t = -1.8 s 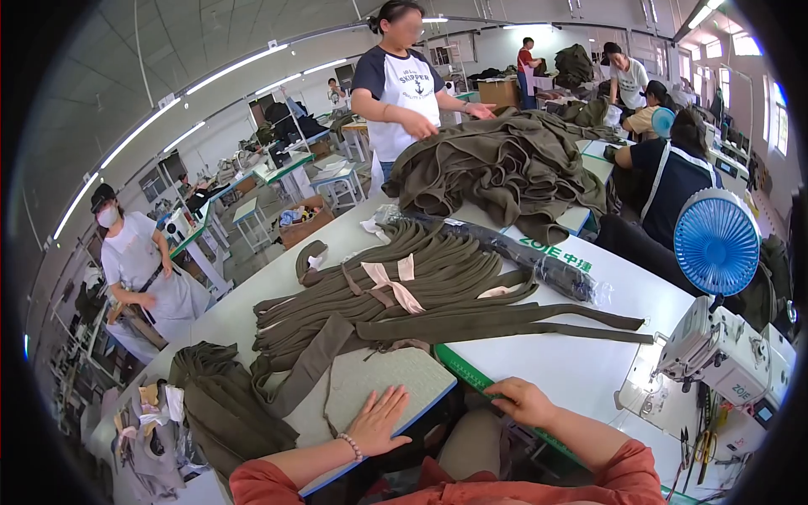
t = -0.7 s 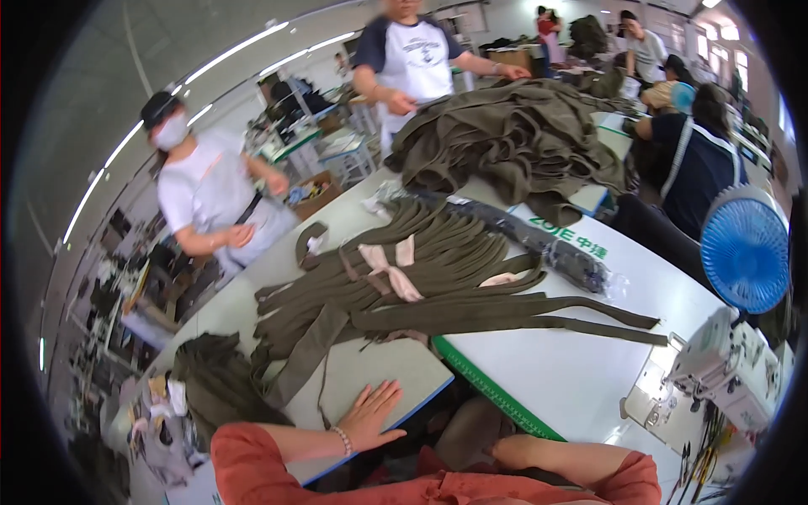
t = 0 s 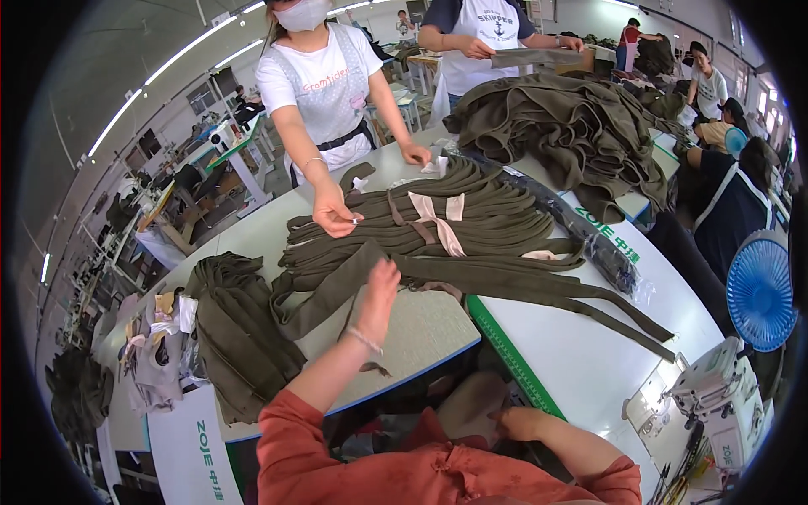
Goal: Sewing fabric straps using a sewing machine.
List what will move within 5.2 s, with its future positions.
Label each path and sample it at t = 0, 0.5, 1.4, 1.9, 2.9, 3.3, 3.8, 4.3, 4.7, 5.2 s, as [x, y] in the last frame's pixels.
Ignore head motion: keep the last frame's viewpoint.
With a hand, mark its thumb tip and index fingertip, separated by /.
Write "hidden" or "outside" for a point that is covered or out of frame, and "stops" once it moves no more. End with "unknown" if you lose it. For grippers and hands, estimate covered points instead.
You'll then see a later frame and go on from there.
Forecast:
empty metal bobbin: [355, 221] [293, 231] hidden hidden hidden hidden hidden hidden hidden hidden
metal bobbin wound with dark thread: hidden [740, 376] [740, 376] [748, 390] [667, 443] [627, 433] [560, 411] [415, 283] [382, 221] [382, 194]
left hand: [378, 285]/[384, 265] [299, 202]/[309, 196] [718, 415]/[726, 407] [754, 422]/[756, 413] [674, 456]/[693, 449] [499, 413]/[506, 411] [559, 404]/[571, 402] [411, 282]/[419, 279] [376, 220]/[381, 218] [383, 200]/[384, 201]
right hand: [498, 435]/[488, 417] [484, 423]/[487, 411] unknown

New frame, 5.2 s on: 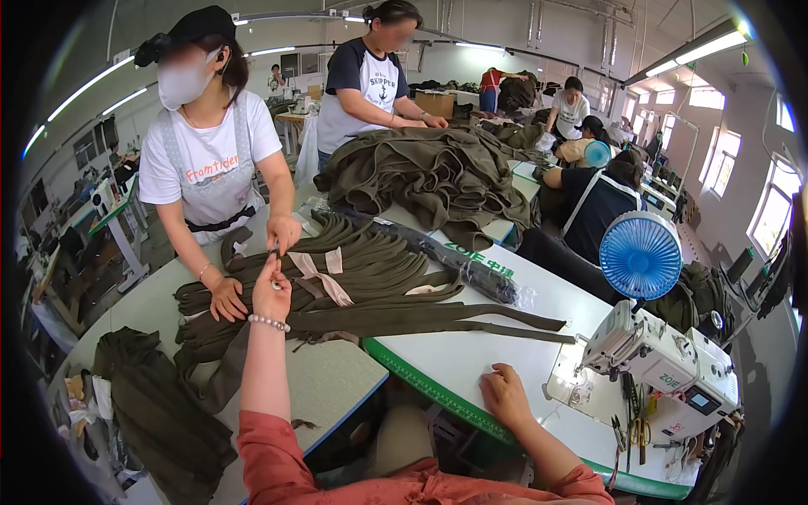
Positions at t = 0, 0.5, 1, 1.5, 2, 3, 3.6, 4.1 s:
empty metal bobbin: hidden hidden [454, 418] [462, 424] [463, 418] [479, 406] [689, 342] [680, 344]
metal bobbin wound with dark thread: [275, 254] [235, 182] hidden hidden hidden hidden hidden hidden
left hand: [273, 260]/[274, 262] [452, 399]/[457, 388] [449, 407]/[457, 400] [458, 421]/[463, 421] [451, 419]/[459, 422] [429, 413]/[432, 413] [355, 432]/[337, 396] [343, 417]/[336, 390]
right hand: [486, 387]/[489, 378] [463, 412]/[466, 394] [456, 426]/[456, 410] [465, 428]/[462, 413] [470, 420]/[466, 412] [479, 415]/[484, 402] [695, 343]/[699, 337] [674, 349]/[683, 349]

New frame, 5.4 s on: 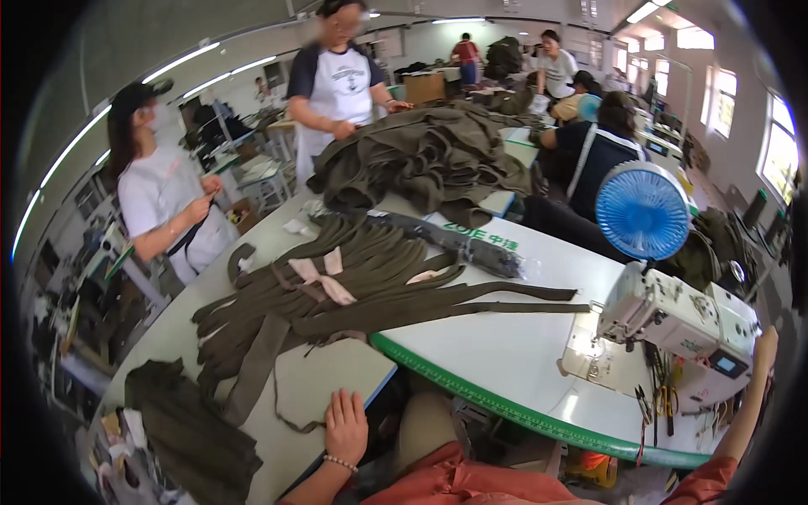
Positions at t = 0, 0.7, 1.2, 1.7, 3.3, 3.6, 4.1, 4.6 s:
right hand: [765, 333]/[767, 334] [718, 300]/[719, 304] [706, 294]/[704, 294] [711, 296]/[708, 295] [717, 300]/[718, 303] [709, 293]/[710, 297] [715, 296]/[716, 299] [717, 304]/[716, 305]

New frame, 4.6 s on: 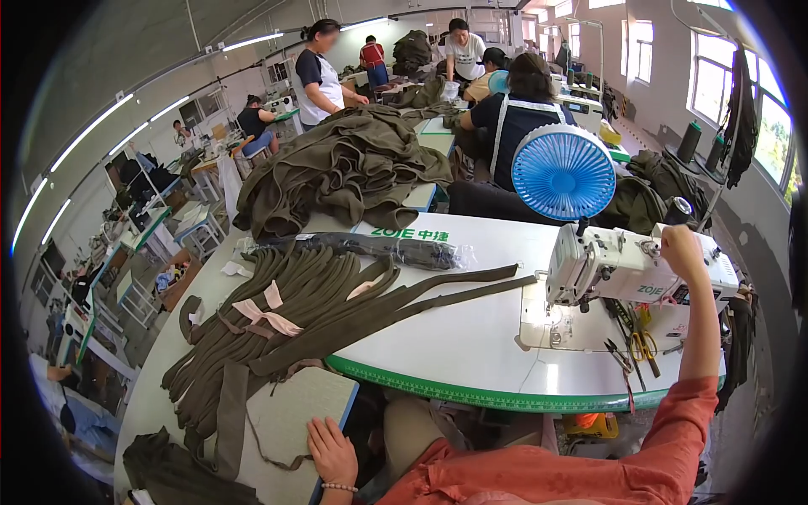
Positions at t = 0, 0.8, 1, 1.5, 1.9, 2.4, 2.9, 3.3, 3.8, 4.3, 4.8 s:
wide olive fabric strip: [231, 420] [231, 420] [231, 420] [231, 420] [231, 420] [231, 420] [231, 420] [231, 420] [245, 429] [247, 405] [376, 366]
long olive fabric straps: [375, 314] [375, 314] [375, 314] [375, 314] [379, 324] [378, 337] [381, 369] [383, 342] [374, 350] [390, 366] [390, 366]
right hand: [667, 242]/[665, 243] [650, 235]/[658, 237] [650, 259]/[658, 245] [566, 365]/[572, 350] [566, 366]/[570, 352] [571, 362]/[571, 357] [464, 359]/[447, 329] [467, 309]/[457, 303] [467, 320]/[458, 309] [450, 317]/[443, 298] [365, 370]/[349, 359]

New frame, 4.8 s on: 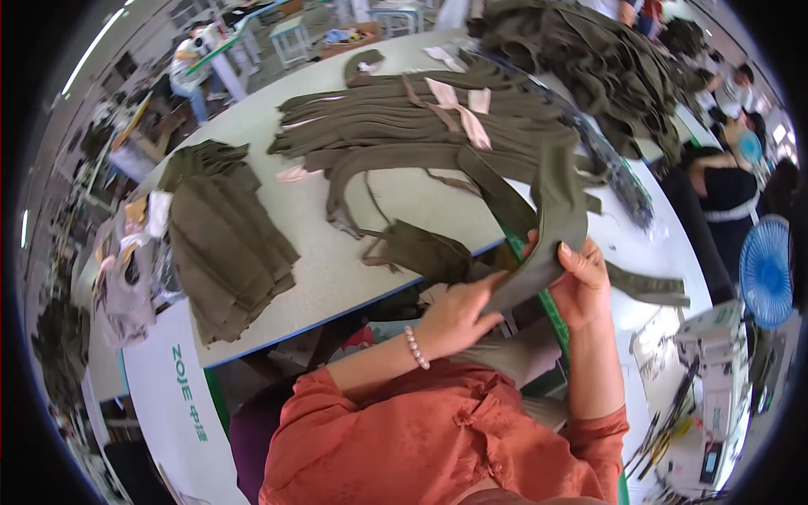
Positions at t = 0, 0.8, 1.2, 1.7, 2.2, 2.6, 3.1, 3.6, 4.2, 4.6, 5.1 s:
wide olive fabric strip: [550, 246] [568, 309] [553, 311] [536, 302] [527, 294] [513, 299] [516, 290] [519, 282] [487, 400] [478, 362] [482, 353]
left hand: [496, 315]/[505, 288] [413, 272]/[406, 257] [396, 289]/[399, 274] [394, 277]/[396, 266] [381, 233]/[381, 229] [387, 226]/[384, 218] [409, 203]/[409, 199] [389, 182]/[394, 176] [463, 382]/[474, 374] [181, 187]/[155, 184] [200, 217]/[189, 209]
right hand: [571, 245]/[550, 220] [738, 351]/[746, 318] [704, 334]/[705, 312] [672, 322]/[673, 304] [659, 341]/[661, 324] [647, 348]/[646, 337] [630, 354]/[633, 346] [654, 366]/[658, 353] [486, 417]/[483, 397] [476, 389]/[476, 379] [481, 368]/[482, 359]

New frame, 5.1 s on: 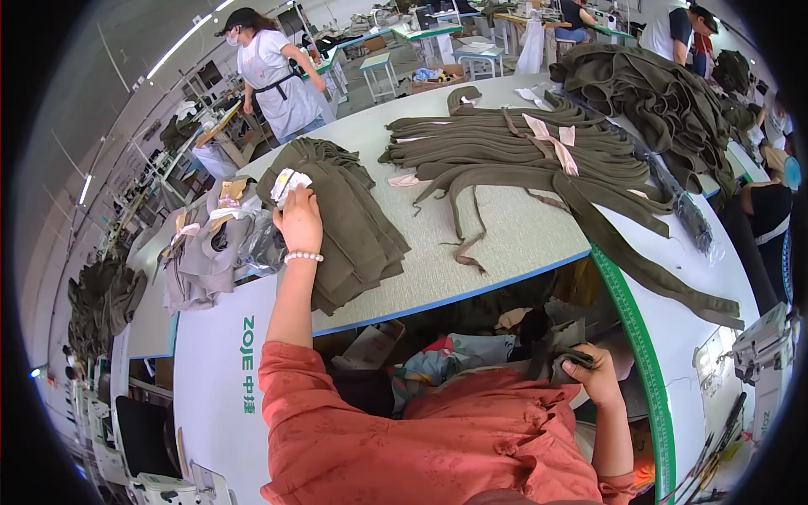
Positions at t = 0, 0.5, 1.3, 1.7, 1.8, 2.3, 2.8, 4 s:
wide olive fabric strip: [562, 357] [567, 361] [616, 344] [653, 364] [649, 358] [647, 367] [637, 369] [623, 402]
stack of olive fabric pieces with white label: [338, 225] [331, 227] [334, 225] [334, 225] [334, 225] [329, 220] [360, 217] [520, 363]
left hand: [314, 199]/[304, 190] [279, 187]/[281, 198] [535, 304]/[556, 287] [310, 145]/[295, 131] [263, 166]/[243, 165] [267, 183]/[285, 191] [298, 179]/[316, 184] [505, 380]/[534, 346]
right hand: [562, 367]/[564, 359] [571, 367]/[574, 363] [629, 364]/[630, 357] [685, 363]/[686, 347] [678, 354]/[677, 339] [675, 358]/[673, 345] [669, 359]/[666, 347] [632, 391]/[632, 381]

